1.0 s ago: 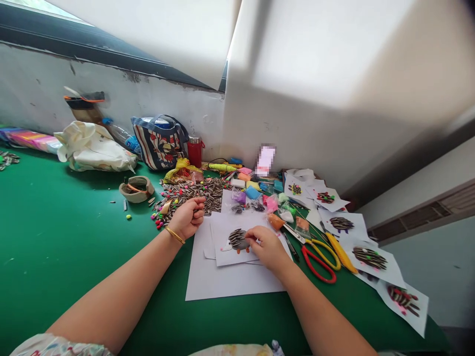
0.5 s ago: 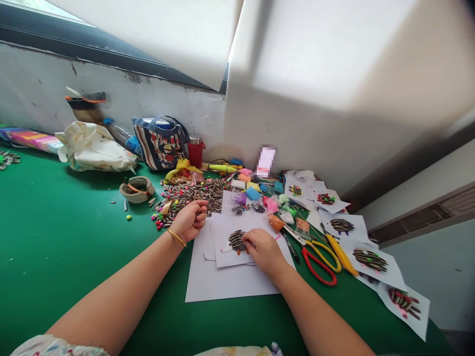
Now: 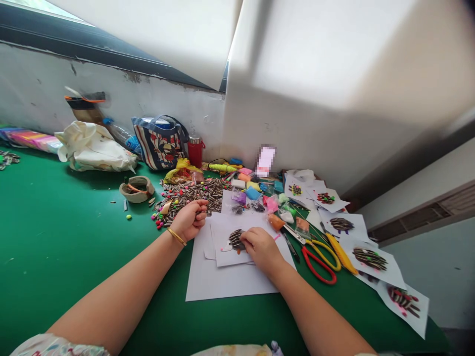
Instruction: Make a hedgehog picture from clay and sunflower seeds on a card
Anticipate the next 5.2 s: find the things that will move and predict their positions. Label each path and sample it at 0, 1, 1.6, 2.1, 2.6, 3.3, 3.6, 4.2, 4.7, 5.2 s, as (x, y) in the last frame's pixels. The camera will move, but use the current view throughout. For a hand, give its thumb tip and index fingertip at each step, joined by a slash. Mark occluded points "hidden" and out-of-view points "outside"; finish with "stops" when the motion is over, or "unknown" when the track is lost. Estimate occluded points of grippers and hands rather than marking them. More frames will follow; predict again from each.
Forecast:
handful of sunflower seeds: hidden (205, 218) hidden hidden hidden hidden hidden (210, 230) (221, 238) (227, 244)
left hand: (205, 210)/(205, 202) (212, 211)/(219, 207) (243, 243)/(248, 227) (241, 233)/(236, 238) (243, 236)/(237, 245) (230, 222)/(228, 226) (230, 222)/(229, 225) (217, 212)/(223, 214) (221, 214)/(235, 220) (240, 230)/(241, 235)
right hand: (245, 240)/(240, 242) (247, 237)/(241, 237) (241, 242)/(238, 241) (247, 237)/(247, 239) (246, 240)/(245, 241) (249, 242)/(246, 246) (246, 242)/(244, 245) (246, 240)/(244, 241) (241, 243)/(236, 233) (253, 232)/(246, 232)

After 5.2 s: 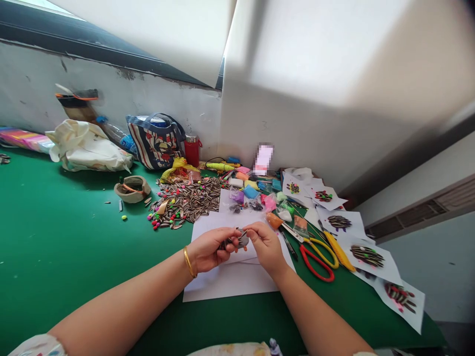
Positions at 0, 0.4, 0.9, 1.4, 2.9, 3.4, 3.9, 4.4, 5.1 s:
handful of sunflower seeds: (224, 244) hidden hidden hidden hidden (216, 230) (224, 249) (224, 257) hidden
striped sunflower seed: (242, 234) (240, 235) (238, 239) (242, 246) (237, 246) hidden hidden hidden hidden
left hand: (237, 230)/(238, 234) (241, 233)/(236, 239) (242, 235)/(234, 238) (225, 217)/(223, 221) (225, 218)/(223, 221) (219, 209)/(228, 221) (232, 219)/(242, 242) (239, 228)/(240, 253) (239, 229)/(237, 242)
right hand: (250, 231)/(243, 232) (247, 235)/(240, 229) (242, 239)/(237, 236) (248, 245)/(243, 248) (240, 245)/(239, 249) (246, 239)/(244, 241) (234, 247)/(229, 244) (234, 255)/(234, 256) (244, 235)/(243, 237)

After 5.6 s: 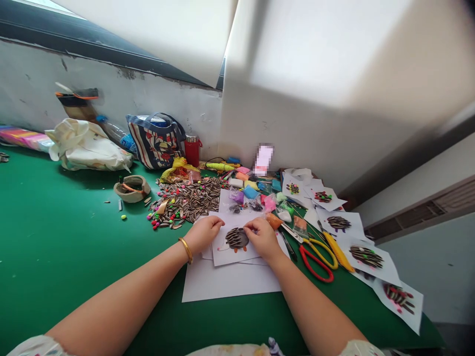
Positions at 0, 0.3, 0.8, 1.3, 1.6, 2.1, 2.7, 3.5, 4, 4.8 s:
handful of sunflower seeds: hidden hidden hidden (207, 225) (209, 226) (220, 238) (204, 223) (205, 225) (208, 226) (225, 249)
left hand: (221, 223)/(225, 227) (221, 229)/(225, 228) (221, 230)/(226, 228) (215, 210)/(221, 213) (204, 208)/(219, 206) (216, 212)/(236, 220) (198, 207)/(212, 206) (200, 207)/(213, 208) (202, 207)/(219, 207) (231, 222)/(245, 232)
right hand: (247, 228)/(244, 230) (246, 228)/(244, 230) (245, 228)/(243, 230) (251, 226)/(245, 220) (256, 229)/(247, 218) (244, 230)/(237, 226) (248, 234)/(244, 234) (244, 234)/(239, 234) (245, 231)/(239, 231) (237, 241)/(233, 241)

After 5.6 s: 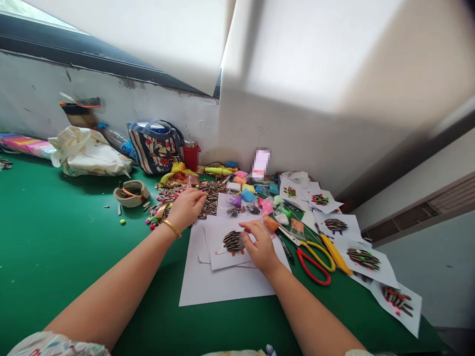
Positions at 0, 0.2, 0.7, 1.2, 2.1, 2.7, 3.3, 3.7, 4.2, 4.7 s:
striped sunflower seed: hidden hidden hidden hidden (233, 232) (229, 228) (245, 230) (242, 233) stops
left hand: (207, 198)/(208, 197) (217, 204)/(214, 204) (207, 192)/(210, 192) (211, 212)/(211, 213) (241, 240)/(235, 250) (230, 225)/(226, 235) (229, 227)/(227, 235) (220, 216)/(220, 225) stops
right hand: (245, 233)/(239, 225) (246, 233)/(240, 226) (247, 233)/(240, 226) (246, 233)/(240, 227) (235, 239)/(232, 238) (249, 268)/(255, 280) (248, 230)/(248, 232) (247, 234)/(244, 236) stops

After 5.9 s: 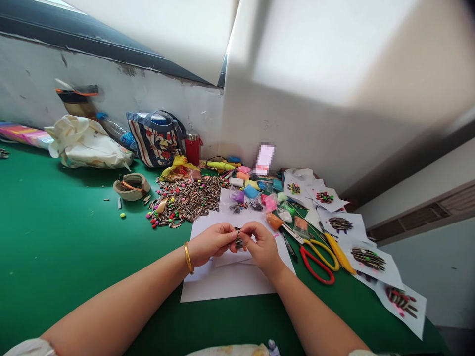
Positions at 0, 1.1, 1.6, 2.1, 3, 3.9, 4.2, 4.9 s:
handful of sunflower seeds: hidden hidden hidden (216, 227) hidden hidden hidden (222, 242)
striped sunflower seed: hidden hidden hidden hidden (238, 231) (245, 239) (243, 238) hidden
left hand: (241, 231)/(235, 238) (229, 217)/(225, 220) (229, 217)/(225, 221) (222, 215)/(228, 219) (240, 230)/(237, 240) (230, 221)/(229, 226) (230, 221)/(229, 226) (230, 216)/(240, 238)
right hand: (243, 233)/(242, 235) (250, 237)/(246, 237) (248, 237)/(242, 238) (246, 236)/(241, 238) (244, 234)/(241, 235) (248, 239)/(247, 243) (247, 239)/(246, 243) (238, 240)/(232, 233)

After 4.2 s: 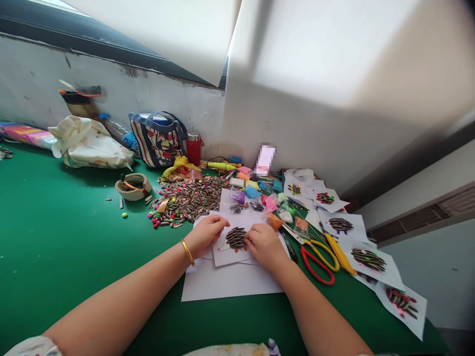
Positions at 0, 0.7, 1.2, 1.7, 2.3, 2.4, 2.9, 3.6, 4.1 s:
handful of sunflower seeds: hidden (223, 241) hidden hidden hidden hidden hidden (218, 230) (226, 242)
striped sunflower seed: hidden hidden (237, 230) (239, 228) (251, 232) (249, 233) (246, 232) hidden hidden
left hand: (230, 220)/(229, 226) (231, 216)/(241, 238) (241, 233)/(236, 240) (241, 231)/(236, 237) (232, 223)/(232, 229) (231, 222)/(231, 227) (231, 222)/(231, 227) (217, 211)/(228, 219) (227, 214)/(245, 227)
right hand: (248, 239)/(247, 242) (239, 239)/(233, 233) (243, 235)/(240, 232) (243, 237)/(236, 234) (257, 233)/(252, 232) (255, 234)/(251, 234) (251, 234)/(245, 235) (251, 231)/(247, 233) (235, 240)/(230, 239)

